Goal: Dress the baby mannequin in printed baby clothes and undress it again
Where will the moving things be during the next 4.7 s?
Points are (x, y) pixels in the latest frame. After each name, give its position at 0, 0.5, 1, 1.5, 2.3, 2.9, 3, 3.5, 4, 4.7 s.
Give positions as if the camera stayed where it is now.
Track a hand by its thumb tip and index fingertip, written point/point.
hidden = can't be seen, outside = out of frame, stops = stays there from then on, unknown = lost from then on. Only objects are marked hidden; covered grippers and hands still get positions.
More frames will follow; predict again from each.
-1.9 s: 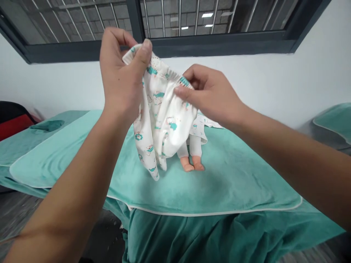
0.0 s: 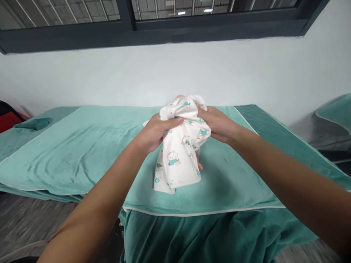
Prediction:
printed baby pants: (180, 142) (189, 135) (183, 140) (185, 145) (194, 173) (192, 170) (193, 170) (195, 164) (194, 153) (182, 150)
left hand: (187, 121)/(187, 114) (188, 128)/(190, 118) (190, 109)/(188, 109) (194, 136)/(194, 131) (195, 163)/(196, 166) (198, 162)/(201, 160) (198, 161)/(201, 159) (194, 162)/(196, 155) (191, 144)/(192, 140) (181, 134)/(176, 135)
right hand: (190, 105)/(183, 117) (200, 96)/(188, 105) (198, 115)/(182, 123) (199, 122)/(190, 119) (200, 165)/(196, 164) (200, 157)/(193, 154) (202, 157)/(194, 156) (208, 149)/(202, 151) (207, 143)/(203, 143) (199, 133)/(200, 134)

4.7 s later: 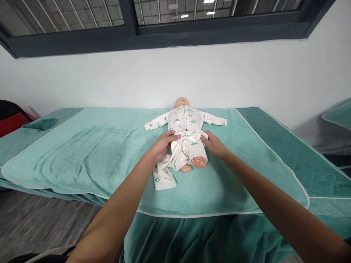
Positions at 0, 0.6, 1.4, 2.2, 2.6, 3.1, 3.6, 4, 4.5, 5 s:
printed baby pants: (182, 152) (181, 154) (180, 153) (183, 154) (192, 166) (193, 176) (189, 169) (184, 161) (183, 158) (181, 158)
left hand: (182, 136)/(177, 136) (187, 137)/(184, 137) (184, 129)/(184, 129) (182, 132)/(183, 132) (183, 156)/(186, 156) (174, 170)/(175, 173) (170, 160)/(172, 159) (167, 144)/(170, 144) (167, 146)/(167, 153) (167, 153)/(168, 160)
right hand: (199, 135)/(201, 136) (187, 133)/(190, 134) (184, 133)/(185, 133) (181, 142)/(181, 143) (186, 150)/(184, 151) (184, 158)/(186, 160) (183, 153)/(184, 152) (182, 146)/(184, 146) (183, 142)/(184, 142) (179, 149)/(178, 148)

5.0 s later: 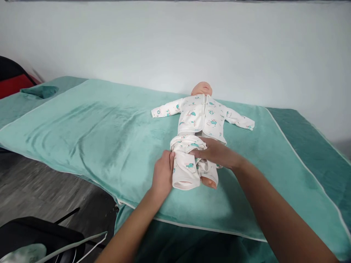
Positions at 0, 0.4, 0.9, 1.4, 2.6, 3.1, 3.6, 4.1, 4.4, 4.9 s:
left hand: (174, 153)/(174, 161) (174, 147)/(171, 151) (172, 148)/(170, 152) (173, 171)/(169, 162) (195, 133)/(195, 125) (183, 116)/(183, 121) (156, 114)/(157, 119) (153, 118)/(153, 119) (161, 110)/(160, 110) (174, 103)/(172, 108)
right hand: (191, 153)/(189, 149) (195, 151)/(194, 152) (195, 145)/(199, 147) (191, 160)/(190, 155) (206, 132)/(207, 130) (227, 122)/(226, 126) (258, 139)/(263, 140) (252, 136)/(251, 131) (224, 115)/(224, 107) (219, 115)/(221, 105)

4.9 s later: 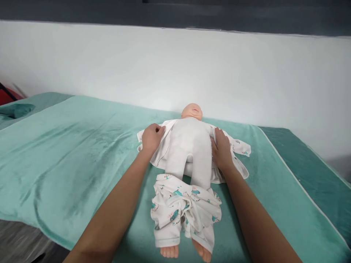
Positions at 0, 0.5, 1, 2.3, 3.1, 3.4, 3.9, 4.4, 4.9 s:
printed baby pants: (185, 209) (185, 209) (185, 208) (186, 202) (187, 200) (186, 199) (187, 199) (186, 199) (187, 203)
printed baby shirt: (190, 146) (191, 147) (199, 159) stops
left hand: (163, 125)/(160, 130) (159, 137)/(161, 136) (163, 175)/(164, 175) (169, 155)/(166, 156) (170, 159)/(167, 164) (167, 160)/(165, 166) (167, 160)/(163, 169) (168, 161)/(162, 170) (166, 169)/(167, 167)
right hand: (212, 139)/(213, 128) (212, 147)/(213, 150) (213, 170)/(214, 173) (209, 183)/(210, 187) (210, 172)/(210, 173) (206, 182)/(207, 183) (209, 180)/(205, 182) (217, 172)/(220, 181) (210, 187)/(211, 184)

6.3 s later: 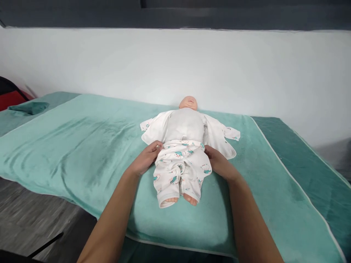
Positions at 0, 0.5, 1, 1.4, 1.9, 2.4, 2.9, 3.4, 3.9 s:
printed baby pants: (181, 169) (182, 166) (180, 166) (183, 163) (183, 165) (183, 163) (181, 162) stops
left hand: (165, 147)/(163, 150) (164, 162)/(169, 152) (166, 150)/(163, 144) (165, 132)/(160, 131) (167, 137)/(170, 133) (171, 133)/(168, 132) (172, 126)/(172, 126) (172, 117)/(171, 119) (178, 116)/(175, 119)
right hand: (197, 155)/(198, 155) (198, 154)/(198, 152) (197, 152)/(192, 147) (208, 142)/(206, 143) (205, 142)/(204, 141) (205, 132)/(204, 136) (202, 131)/(202, 132) (201, 121)/(201, 127) (197, 120)/(198, 122)

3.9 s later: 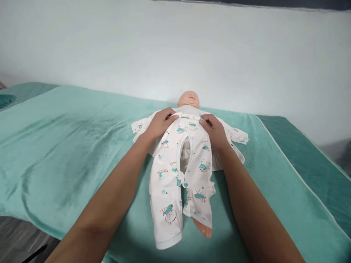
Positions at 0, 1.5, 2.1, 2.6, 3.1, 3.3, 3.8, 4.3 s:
printed baby pants: (182, 169) (186, 162) (188, 161) (186, 160) (186, 162) (186, 162) (187, 159) (189, 160)
baby mannequin: (186, 140) (188, 134) stops
left hand: (179, 116)/(175, 119) (171, 135)/(172, 125) (170, 133)/(173, 127) (170, 133)/(174, 126) (171, 131)/(175, 126) (171, 131)/(174, 125) (171, 125)/(173, 127) (175, 133)/(176, 127)
right hand: (201, 120)/(203, 124) (209, 127)/(207, 130) (205, 135)/(204, 134) unknown

